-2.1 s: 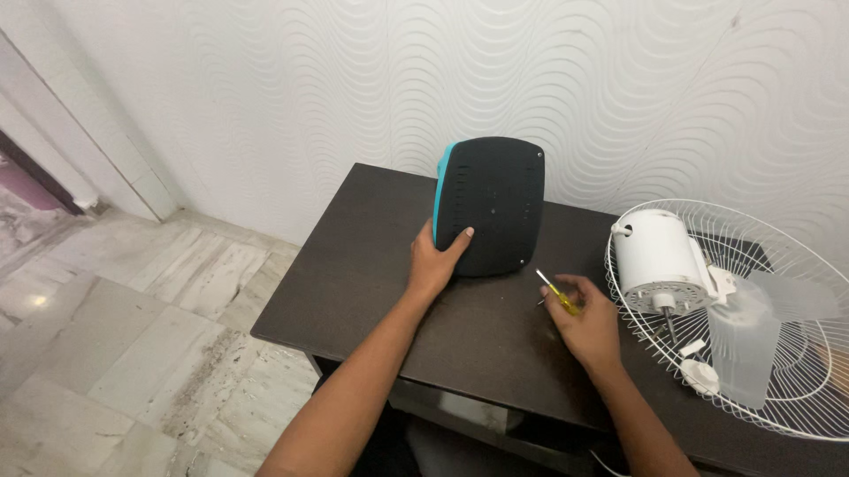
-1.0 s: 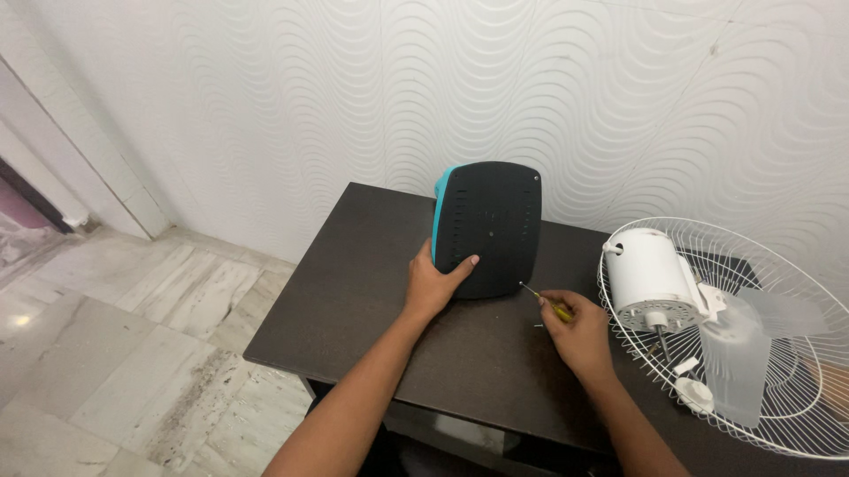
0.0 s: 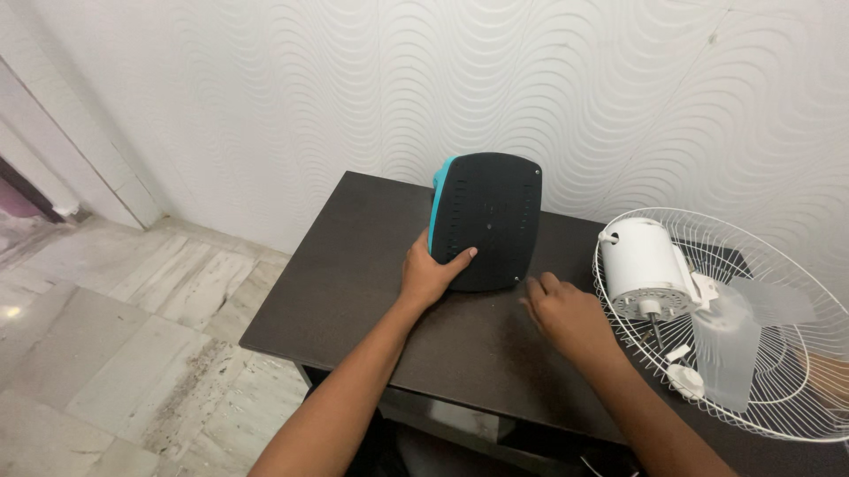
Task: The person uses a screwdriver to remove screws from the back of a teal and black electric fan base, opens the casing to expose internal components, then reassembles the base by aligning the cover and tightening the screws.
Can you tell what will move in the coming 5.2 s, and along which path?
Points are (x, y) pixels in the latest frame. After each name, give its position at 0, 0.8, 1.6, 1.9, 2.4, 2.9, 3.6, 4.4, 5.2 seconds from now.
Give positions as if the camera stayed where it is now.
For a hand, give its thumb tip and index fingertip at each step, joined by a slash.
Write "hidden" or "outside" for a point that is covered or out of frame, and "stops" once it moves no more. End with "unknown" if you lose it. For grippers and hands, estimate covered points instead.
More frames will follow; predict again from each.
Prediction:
yellow-handled screwdriver: (533, 290) (531, 284) (534, 282) (533, 283) (540, 285) (533, 282) (541, 293) (544, 285) (567, 291)
small silver screw: (516, 278) (516, 278) (515, 276) (516, 277) (515, 276) (517, 277) (518, 279) (518, 280) (543, 291)
right hand: (525, 303)/(537, 287) (533, 285)/(548, 300) (544, 294)/(538, 280) (531, 291)/(536, 286) (533, 292)/(544, 272) (536, 289)/(552, 303) (531, 297)/(545, 286) (533, 300)/(547, 295) (546, 292)/(545, 277)

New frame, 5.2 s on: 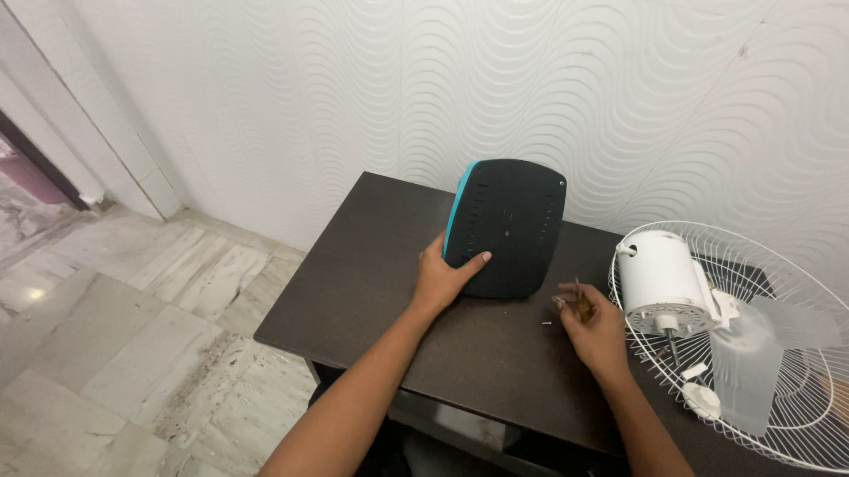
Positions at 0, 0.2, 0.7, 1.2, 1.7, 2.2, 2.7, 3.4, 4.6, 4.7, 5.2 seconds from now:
teal fan base housing: (491, 225) (486, 220) (474, 224) (474, 231) (494, 211) (489, 200) (496, 206) stops
black base cover plate: (505, 229) (499, 225) (477, 237) (480, 243) (508, 219) (501, 207) (510, 214) stops
yellow-handled screwdriver: (582, 303) (574, 311) (564, 309) (589, 308) (576, 301) (540, 300) (541, 305) stops
small silver screw: (561, 183) (561, 183) (561, 183) (561, 183) (561, 183) (561, 183) (521, 275) stops
left hand: (487, 256)/(473, 240) (475, 249)/(447, 233) (450, 217)/(427, 197) (453, 284)/(435, 249) (499, 250)/(477, 227) (497, 237)/(475, 222) (504, 241)/(475, 227) (502, 240)/(477, 226) (502, 241)/(478, 227) (503, 242)/(479, 228) (504, 245)/(487, 227)
right hand: (561, 302)/(561, 288) (559, 311)/(557, 299) (552, 315)/(555, 310) (582, 312)/(583, 280) (564, 303)/(572, 281) (534, 305)/(535, 287) (535, 309)/(536, 292) (536, 306)/(539, 291) (539, 300)/(545, 300) (538, 303)/(549, 322) (535, 307)/(544, 309)

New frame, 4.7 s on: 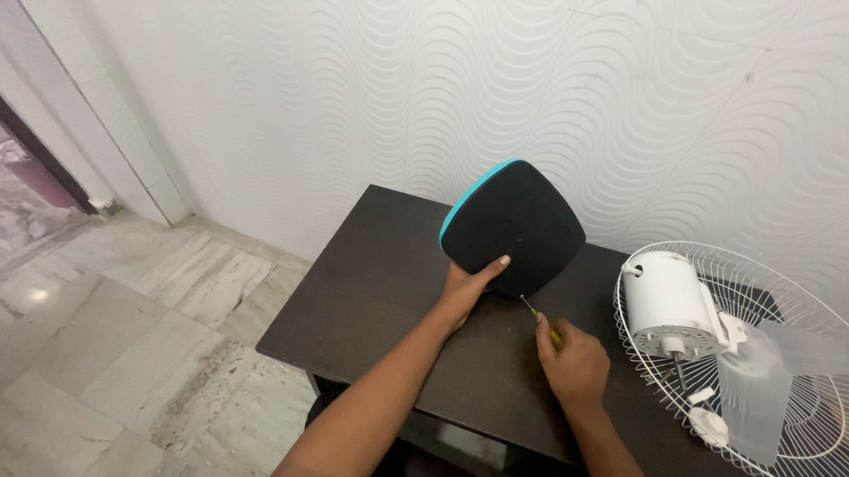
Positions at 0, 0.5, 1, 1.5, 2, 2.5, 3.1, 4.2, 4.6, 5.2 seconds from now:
small silver screw: (521, 295) (523, 298) (522, 303) (524, 307) (525, 311) (528, 303) (527, 303) (526, 302) (526, 304) (535, 308)
right hand: (541, 321)/(551, 341) (537, 325)/(547, 327) (538, 334)/(541, 322) (530, 334)/(544, 319) (533, 327)/(544, 325) (536, 330)/(541, 319) (539, 323)/(545, 315) (537, 328)/(541, 319) (535, 330)/(541, 320) (529, 334)/(552, 321)

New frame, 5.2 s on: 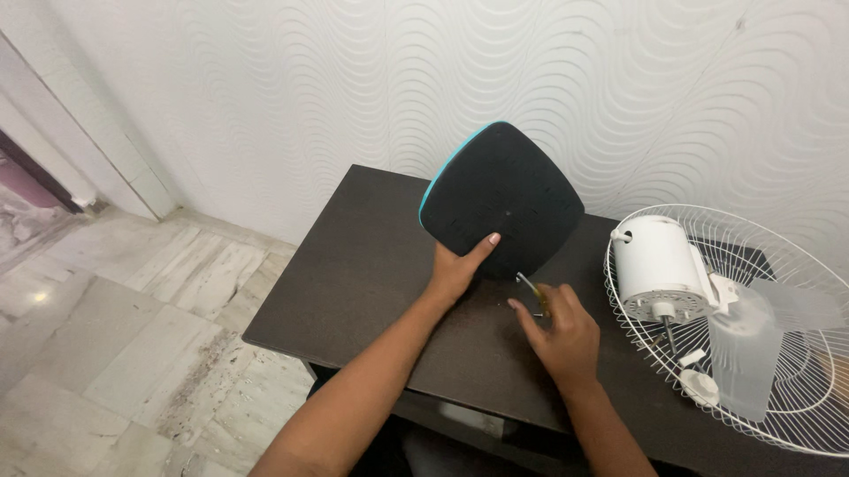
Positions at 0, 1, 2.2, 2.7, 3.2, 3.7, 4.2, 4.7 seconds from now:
teal fan base housing: (491, 195) (492, 201) (486, 212) (463, 239) (480, 227) (401, 212) (410, 222) (449, 253)
black base cover plate: (503, 200) (508, 207) (511, 224) (484, 258) (497, 268) (492, 309) (458, 305) (458, 305)
yellow-handled screwdriver: (537, 293) (550, 304) (571, 278) (520, 217) (548, 243) (523, 375) (504, 320) (531, 267)
small silver screw: (517, 278) (536, 305) (554, 300) stops
left hand: (494, 237)/(477, 215) (501, 242)/(489, 234) (497, 237)/(467, 216) (459, 223)/(461, 213) (463, 227)/(457, 214) (432, 210)/(429, 198) (429, 225)/(429, 213) (388, 214)/(410, 202)
right hand: (517, 305)/(539, 291) (542, 302)/(546, 291) (554, 271)/(552, 258) (490, 232)/(491, 183) (520, 245)/(540, 208) (517, 351)/(514, 339) (477, 309)/(480, 296) (503, 267)/(505, 261)

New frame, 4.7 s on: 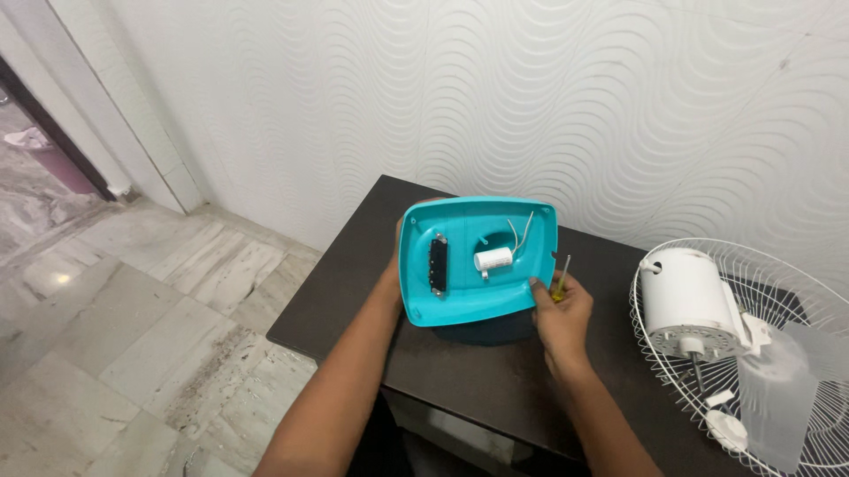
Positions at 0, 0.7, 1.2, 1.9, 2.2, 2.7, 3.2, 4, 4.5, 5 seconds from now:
teal fan base housing: (478, 261) (500, 219) (514, 235) (521, 238) (521, 240) (522, 234) (521, 237) (527, 251) (544, 213) (531, 221)
yellow-handled screwdriver: (561, 282) (547, 285) (535, 307) (533, 310) (514, 293) (530, 299) (536, 298) (532, 330) (538, 326) (546, 319)
left hand: (420, 217)/(442, 206) (478, 239)/(457, 222) (495, 259)/(475, 229) (499, 271)/(488, 236) (500, 261)/(495, 255) (499, 258)/(494, 252) (498, 260)/(491, 247) (528, 215)/(513, 190) (505, 180)/(497, 175) (480, 222)/(485, 214)
right hand: (533, 280)/(534, 274) (544, 293)/(540, 267) (525, 309)/(527, 291) (524, 308)/(522, 291) (512, 308)/(517, 289) (517, 292)/(518, 286) (520, 292)/(517, 289) (524, 334)/(529, 327) (527, 328)/(533, 325) (542, 322)/(546, 311)

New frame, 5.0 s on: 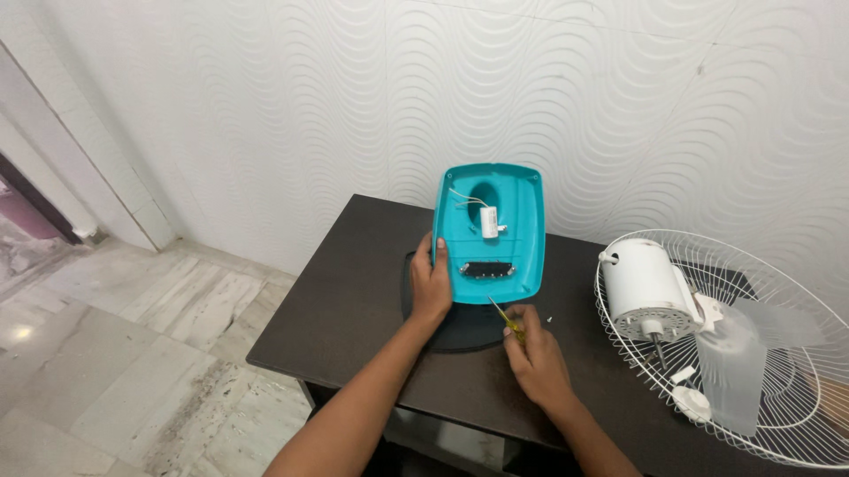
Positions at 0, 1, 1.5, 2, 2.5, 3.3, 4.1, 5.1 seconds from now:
teal fan base housing: (488, 233) (470, 246) (480, 242) (469, 246) (473, 246) (475, 249) (474, 252) (471, 255)
yellow-handled screwdriver: (511, 323) (521, 296) (507, 298) (518, 279) (518, 261) (502, 254) (499, 256) (508, 315)
left hand: (440, 238)/(445, 231) (451, 260)/(396, 223) (486, 257)/(486, 214) (466, 254)/(478, 240) (482, 257)/(482, 242) (488, 259)/(487, 245) (492, 262)/(487, 247) (472, 270)/(491, 241)
right hand: (507, 327)/(510, 316) (514, 297)/(517, 282) (505, 300)/(502, 283) (512, 280)/(512, 265) (514, 264)/(510, 250) (500, 258)/(507, 259) (511, 269)/(512, 264) (495, 311)/(500, 305)

